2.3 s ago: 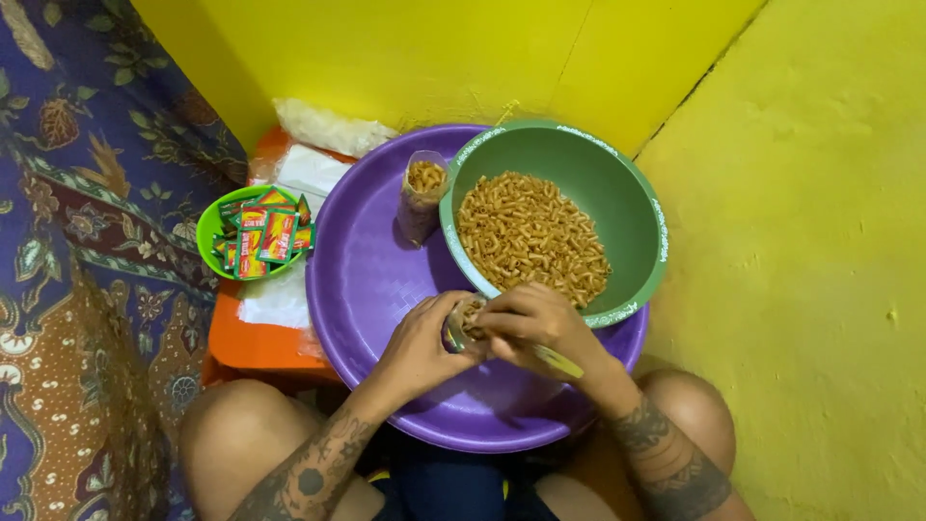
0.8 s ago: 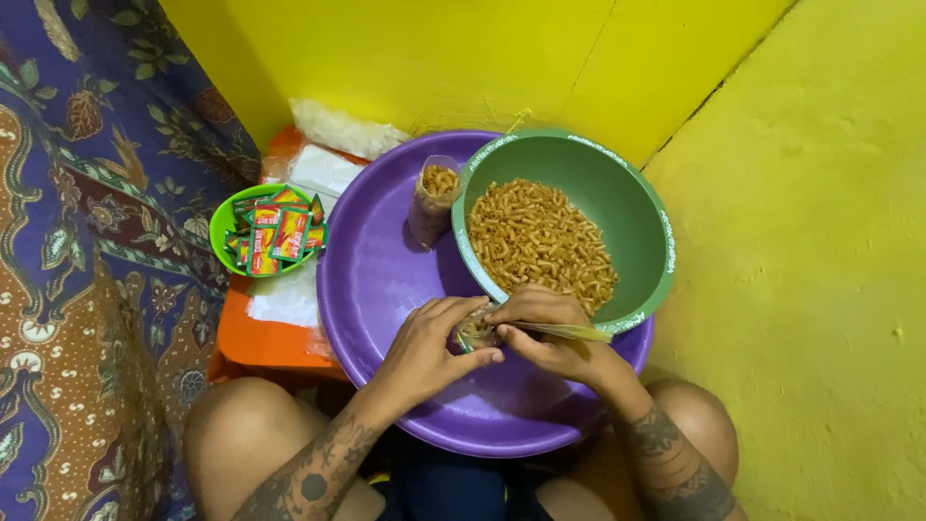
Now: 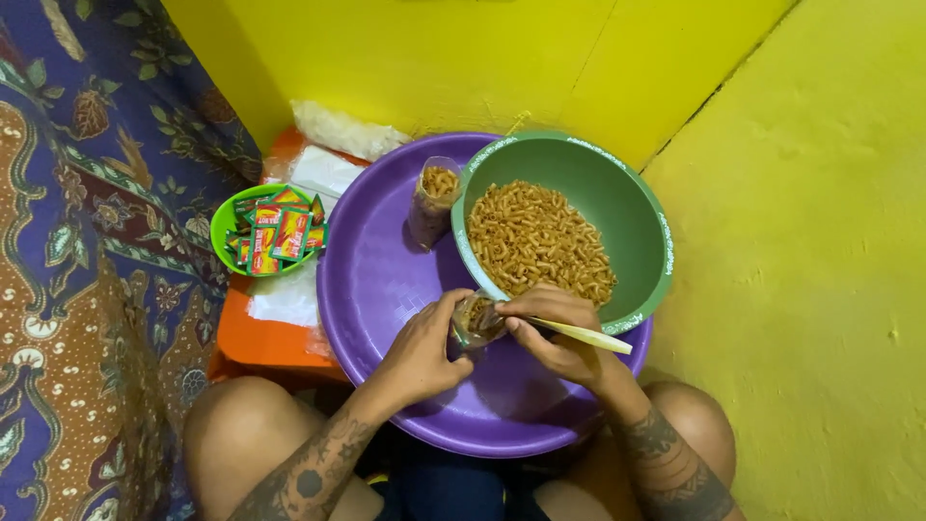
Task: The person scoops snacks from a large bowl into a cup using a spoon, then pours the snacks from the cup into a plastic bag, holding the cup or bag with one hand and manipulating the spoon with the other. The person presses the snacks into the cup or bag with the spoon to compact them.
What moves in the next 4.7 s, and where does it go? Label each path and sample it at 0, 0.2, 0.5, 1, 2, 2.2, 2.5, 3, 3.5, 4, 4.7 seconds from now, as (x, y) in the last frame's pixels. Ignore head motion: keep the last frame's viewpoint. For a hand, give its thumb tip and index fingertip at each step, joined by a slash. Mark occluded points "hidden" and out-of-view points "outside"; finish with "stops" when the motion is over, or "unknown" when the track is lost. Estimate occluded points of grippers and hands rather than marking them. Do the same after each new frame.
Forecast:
clear plastic bag of snacks: (476, 321) (473, 326) (473, 331) (475, 332) (478, 330) (473, 331) (473, 326) (427, 292) (474, 326) (478, 336) (472, 329)
metal spoon: (550, 326) (534, 329) (546, 329) (553, 330) (556, 325) (536, 331) (555, 294) (591, 259) (598, 259) (560, 280) (532, 321)
left hand: (465, 366)/(469, 295) (462, 366)/(470, 299) (476, 369)/(474, 307) (476, 373)/(475, 307) (482, 373)/(476, 307) (486, 377)/(474, 305) (475, 368)/(471, 306) (451, 333)/(426, 285) (494, 374)/(478, 310) (498, 388)/(488, 327) (485, 369)/(475, 311)
right hand: (507, 319)/(495, 312) (499, 325)/(487, 320) (508, 322)/(495, 316) (511, 324)/(497, 317) (514, 319)/(500, 312) (497, 328)/(486, 323) (537, 290)/(523, 281) (582, 257)/(591, 279) (578, 261)/(580, 295) (534, 280)/(529, 312) (505, 316)/(494, 313)

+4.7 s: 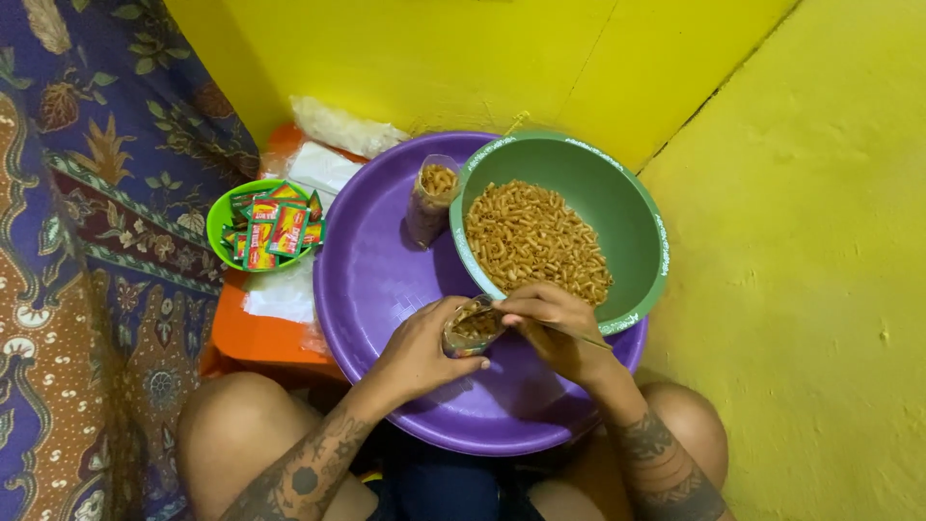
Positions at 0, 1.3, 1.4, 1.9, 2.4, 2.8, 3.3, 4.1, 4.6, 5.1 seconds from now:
metal spoon: (532, 320) (527, 329) (533, 329) (534, 328) (546, 300) (597, 257) (581, 269) (560, 283) (528, 338) (526, 322)
left hand: (484, 367)/(475, 309) (478, 370)/(475, 311) (480, 370)/(477, 311) (470, 376)/(471, 304) (471, 377)/(470, 308) (478, 372)/(464, 315) (477, 372)/(471, 317) (484, 368)/(470, 317) (471, 359)/(467, 301) (462, 363)/(463, 290)
right hand: (506, 314)/(494, 311) (493, 328)/(482, 326) (501, 325)/(487, 326) (503, 323)/(488, 324) (532, 295)/(518, 289) (586, 252)/(589, 259) (559, 272)/(562, 301) (539, 278)/(532, 302) (495, 324)/(483, 325) (500, 316)/(483, 321)

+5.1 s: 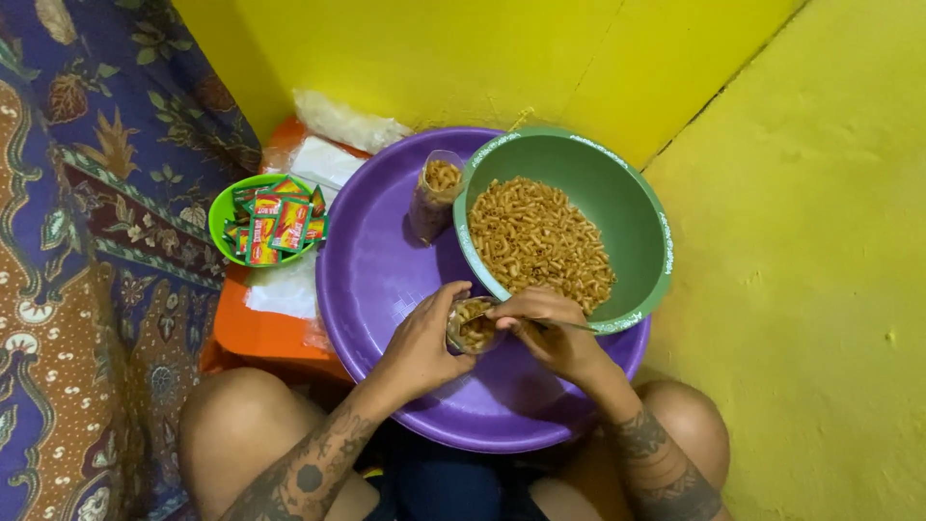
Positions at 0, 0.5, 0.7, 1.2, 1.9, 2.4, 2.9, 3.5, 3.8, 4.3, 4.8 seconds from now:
metal spoon: (530, 318) (538, 322) (548, 315) (546, 317) (545, 316) (539, 321) (538, 321) (529, 324) (547, 318) (542, 321) (540, 323)
left hand: (465, 358)/(467, 285) (486, 352)/(470, 288) (480, 357)/(465, 294) (476, 355)/(474, 299) (475, 357)/(472, 298) (486, 359)/(472, 292) (490, 360)/(474, 290) (478, 357)/(474, 288) (489, 354)/(480, 296) (490, 355)/(473, 289) (488, 366)/(463, 288)
right hand: (504, 312)/(487, 317) (507, 316)/(496, 316) (518, 308)/(505, 309) (510, 311)/(497, 311) (510, 309)/(496, 308) (506, 311)/(492, 314) (504, 311)/(489, 310) (494, 316)/(484, 313) (515, 307)/(498, 308) (509, 311)/(491, 309) (504, 315)/(487, 309)

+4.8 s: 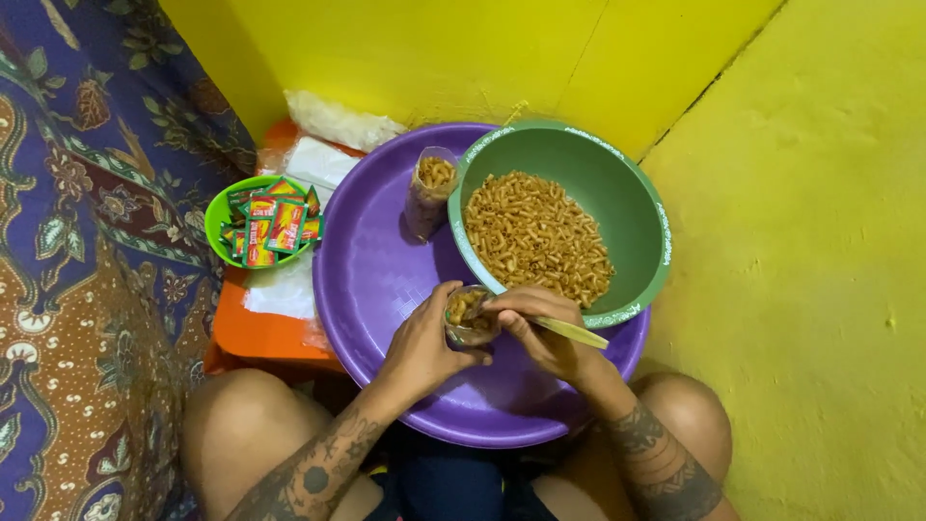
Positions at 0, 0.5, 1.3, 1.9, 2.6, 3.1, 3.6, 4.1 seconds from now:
clear plastic bag of snacks: (470, 317) (468, 320) (414, 282) (464, 325) (484, 336) (470, 323) stops
metal spoon: (537, 318) (546, 311) (565, 270) (586, 259) (573, 278) (535, 315) (539, 327) (542, 326)
left hand: (487, 363)/(460, 286) (478, 349)/(469, 297) (436, 311)/(410, 265) (481, 359)/(464, 300) (503, 372)/(480, 305) (488, 353)/(461, 295) (491, 353)/(469, 301) (491, 348)/(473, 302)
right hand: (501, 311)/(484, 306) (511, 301)/(494, 296) (552, 265)/(546, 269) (565, 248)/(565, 288) (556, 267)/(542, 290) (514, 308)/(495, 300) (504, 324)/(494, 315) (506, 319)/(496, 312)

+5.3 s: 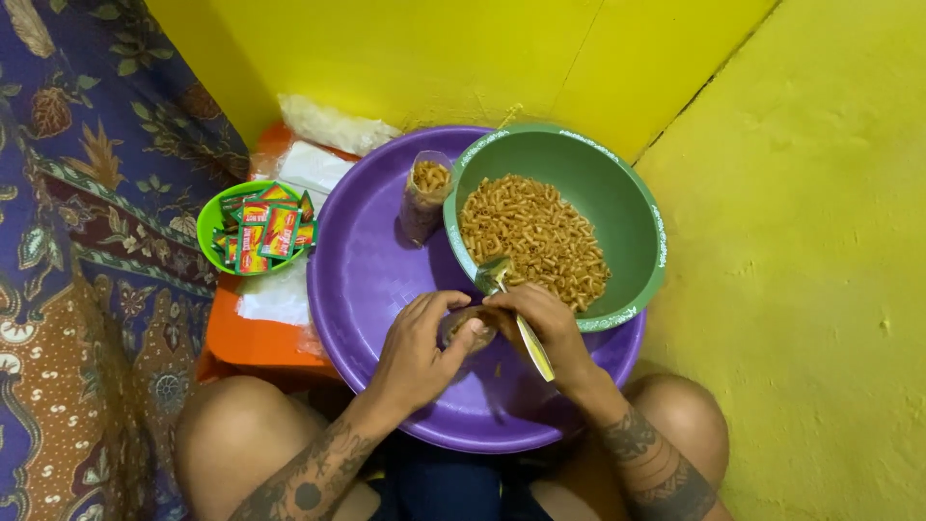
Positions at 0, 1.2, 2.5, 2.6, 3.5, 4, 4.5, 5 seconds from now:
clear plastic bag of snacks: (467, 329) (460, 315) (481, 328) (479, 324) (459, 317) (456, 314) (465, 312) (463, 318)
metal spoon: (518, 317) (511, 330) (567, 281) (579, 242) (578, 232) (595, 226) (560, 252) (515, 302)
left hand: (476, 326)/(467, 306) (470, 349)/(452, 294) (486, 366)/(476, 312) (486, 361)/(473, 309) (472, 355)/(455, 300) (477, 352)/(453, 302) stops
right hand: (494, 309)/(485, 302) (490, 332)/(485, 325) (550, 264)/(532, 240) (582, 235)/(554, 222) (571, 216)/(574, 243) (606, 210)/(580, 224) (569, 231)/(542, 245) (510, 308)/(495, 300)

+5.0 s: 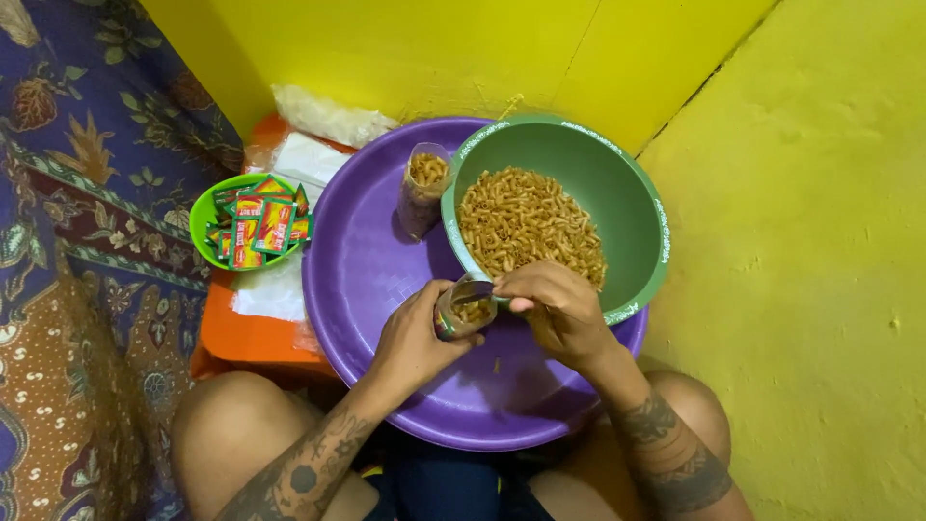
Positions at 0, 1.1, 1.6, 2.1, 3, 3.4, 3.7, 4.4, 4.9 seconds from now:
metal spoon: (518, 294) (580, 232) (564, 250) (516, 296) (526, 277) (562, 254) (562, 246) (579, 241) (553, 260)
right hand: (513, 299)/(497, 291) (586, 216)/(568, 229) (569, 232)/(552, 244) (497, 293)/(492, 293) (521, 263)/(502, 256) (550, 245)/(537, 240) (554, 244)/(545, 242) (580, 229)/(566, 225) (554, 248)/(540, 236)

